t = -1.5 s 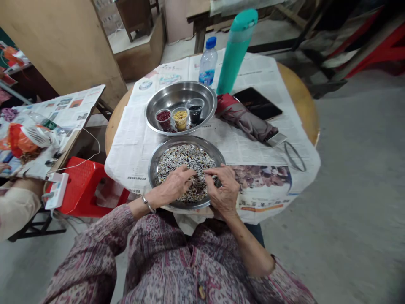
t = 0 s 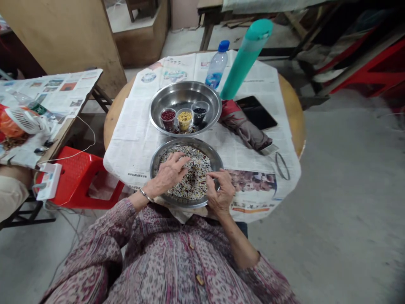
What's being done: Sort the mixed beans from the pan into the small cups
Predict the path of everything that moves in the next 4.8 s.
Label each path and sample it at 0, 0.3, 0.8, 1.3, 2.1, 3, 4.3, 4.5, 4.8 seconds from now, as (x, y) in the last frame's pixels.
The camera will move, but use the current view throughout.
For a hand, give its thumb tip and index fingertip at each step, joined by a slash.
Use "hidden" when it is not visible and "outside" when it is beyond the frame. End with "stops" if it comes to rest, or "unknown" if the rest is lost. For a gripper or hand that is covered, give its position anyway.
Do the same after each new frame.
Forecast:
left hand: (186, 170)/(190, 160) (189, 165)/(190, 156) (197, 193)/(200, 195) (179, 173)/(182, 165) (193, 168)/(197, 168) (169, 180)/(177, 179) (165, 186)/(170, 184) stops
right hand: (208, 177)/(205, 178) (208, 177)/(205, 178) (209, 176)/(205, 177) (208, 177)/(205, 177) (209, 176)/(205, 176) (184, 182)/(178, 179) (173, 189)/(164, 187) (169, 179)/(164, 180) (185, 169)/(181, 169)

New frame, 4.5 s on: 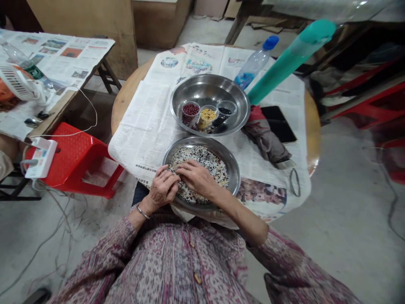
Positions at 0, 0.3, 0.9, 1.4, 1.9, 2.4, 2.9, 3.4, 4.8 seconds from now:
right hand: (181, 176)/(175, 177) (198, 168)/(193, 168) (195, 170)/(185, 168) (196, 167)/(193, 166) (188, 183)/(180, 179) (190, 179)/(186, 178) (199, 171)/(195, 170) (201, 171)/(197, 165) (179, 176)/(175, 176)

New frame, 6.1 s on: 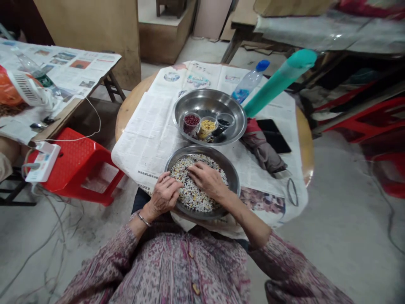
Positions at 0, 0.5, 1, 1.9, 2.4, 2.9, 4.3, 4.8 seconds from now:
red bean: hidden hidden (196, 166) (189, 118) hidden hidden hidden hidden
right hand: (190, 175)/(186, 173) (195, 196)/(193, 187) (200, 171)/(192, 169) (193, 119)/(187, 120) (193, 117)/(188, 119) (191, 182)/(190, 185) (184, 195)/(181, 193) (203, 165)/(199, 161)

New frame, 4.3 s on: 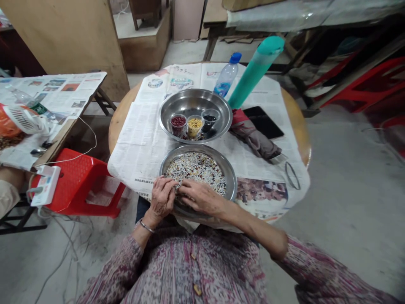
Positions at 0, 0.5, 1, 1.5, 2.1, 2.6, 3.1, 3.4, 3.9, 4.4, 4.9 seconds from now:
yellow bean: hidden hidden hidden hidden (195, 171) (194, 120) (192, 122) hidden hidden hidden hidden
left hand: (173, 188)/(179, 184) (173, 188)/(179, 184) (173, 188)/(178, 185) (172, 188)/(178, 185) (173, 189)/(178, 185) (176, 191)/(182, 189) (177, 190)/(182, 189) (176, 190)/(182, 190) (185, 188)/(189, 187) (200, 169)/(200, 157) (200, 199)/(200, 195)
right hand: (182, 197)/(179, 195) (197, 164)/(194, 160) (190, 193)/(188, 192) (196, 177)/(190, 175) (200, 176)/(195, 178) (196, 122)/(193, 121) (194, 122)/(190, 123) (196, 151)/(192, 152) (205, 175)/(201, 173) (211, 184)/(205, 180) (209, 185)/(205, 182)

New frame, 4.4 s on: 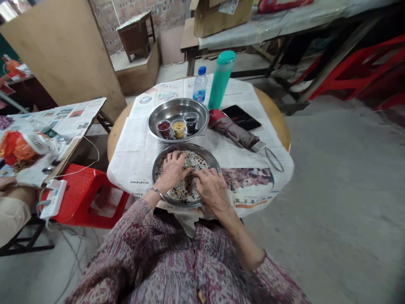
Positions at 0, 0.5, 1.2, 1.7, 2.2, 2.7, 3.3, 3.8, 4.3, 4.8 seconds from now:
black bean: hidden hidden hidden (192, 173) (194, 120) (191, 119) hidden hidden hidden hidden
left hand: (189, 166)/(187, 155) (190, 192)/(190, 189) (195, 168)/(200, 165) (181, 176)/(184, 174) (185, 176)/(186, 174) (186, 177)/(186, 180) (180, 185)/(178, 173) (182, 183)/(185, 179) (181, 189)/(184, 184) (179, 184)/(184, 182)
right hand: (199, 178)/(194, 175) (197, 179)/(194, 177) (199, 177)/(195, 177) (199, 178)/(190, 177) (195, 121)/(192, 121) (191, 118)/(191, 118) (186, 160)/(184, 164) (192, 179)/(187, 179) (191, 182)/(185, 181) (195, 180)/(187, 178)

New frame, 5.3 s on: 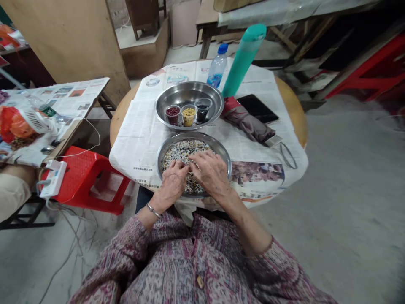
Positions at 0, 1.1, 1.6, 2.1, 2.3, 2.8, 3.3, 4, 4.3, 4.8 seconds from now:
right hand: (193, 162)/(188, 160) (140, 175)/(136, 174) (180, 199)/(178, 217) (164, 164)/(160, 166) (179, 161)/(174, 163) (196, 175)/(191, 173) (195, 150)/(192, 147) (201, 161)/(194, 160) (207, 159)/(200, 156) (199, 164)/(195, 159)

